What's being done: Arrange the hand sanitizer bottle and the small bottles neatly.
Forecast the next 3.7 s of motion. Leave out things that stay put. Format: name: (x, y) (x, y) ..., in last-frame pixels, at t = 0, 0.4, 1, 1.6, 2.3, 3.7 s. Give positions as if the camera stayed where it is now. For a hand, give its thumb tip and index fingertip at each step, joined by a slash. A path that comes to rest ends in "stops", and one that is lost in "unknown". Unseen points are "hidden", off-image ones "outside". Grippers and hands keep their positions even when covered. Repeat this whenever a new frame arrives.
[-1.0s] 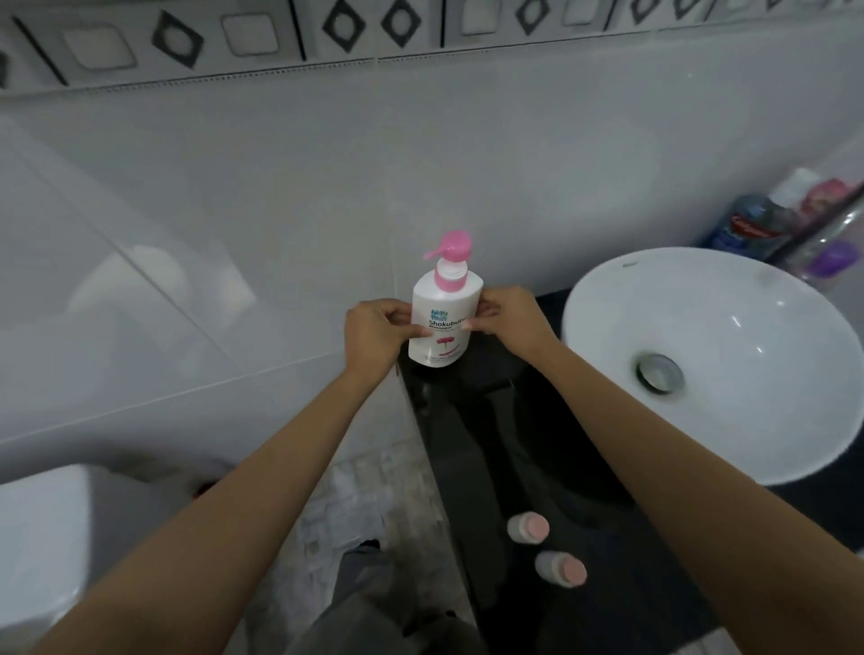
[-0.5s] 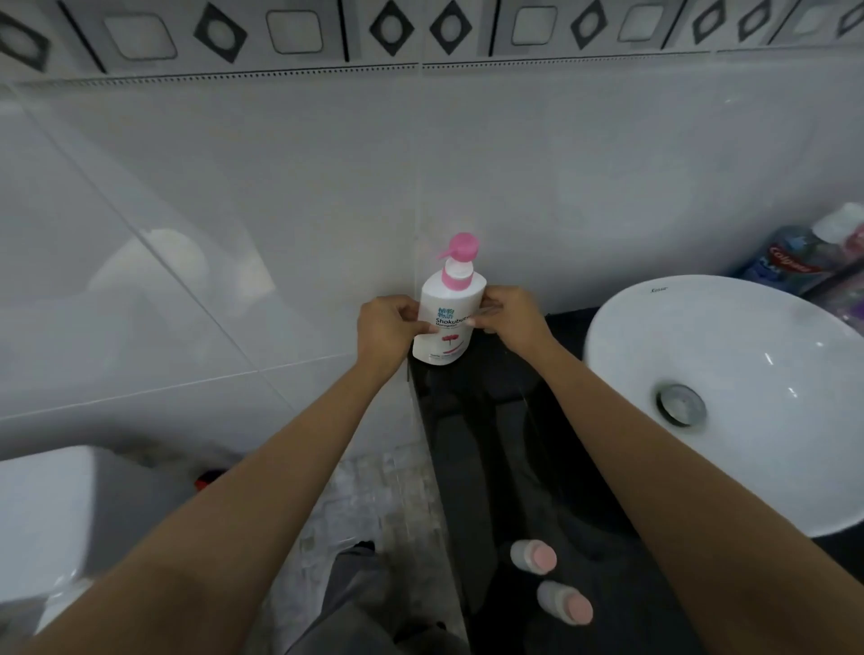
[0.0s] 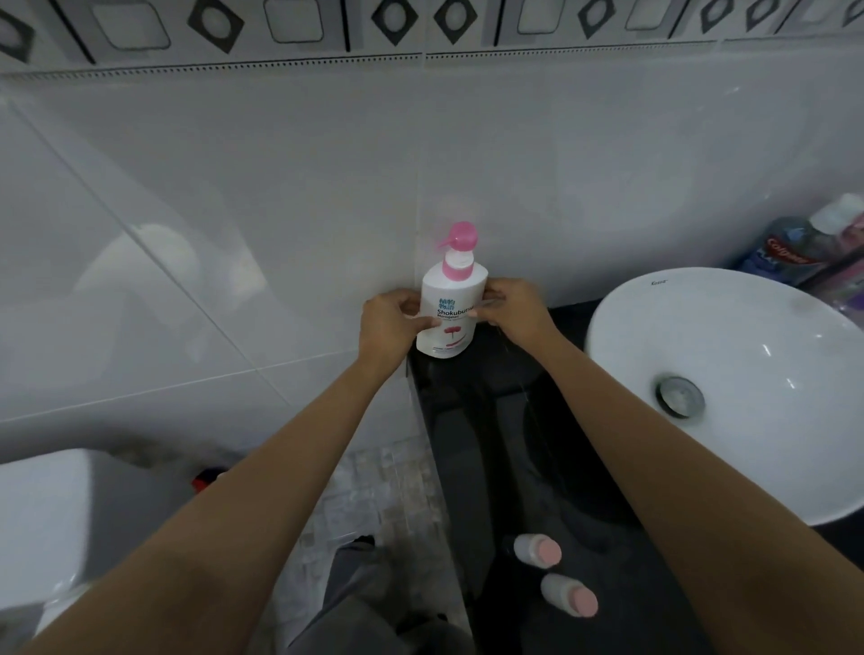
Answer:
small white bottle with pink cap: (537, 550) (537, 550) (537, 550) (528, 534) (441, 369) (443, 354)
small white bottle with pink cap: (570, 596) (570, 596) (570, 596) (567, 585) (487, 369) (467, 350)
left hand: (440, 323)/(427, 306) (453, 373)/(440, 353) (520, 583)/(554, 544) (526, 556)/(542, 526) (449, 387)/(440, 363) (446, 374)/(439, 358)
right hand: (472, 314)/(472, 292) (507, 353)/(518, 326) (571, 651)/(591, 594) (558, 602)/(574, 577) (486, 385)/(492, 370) (466, 361)/(474, 353)

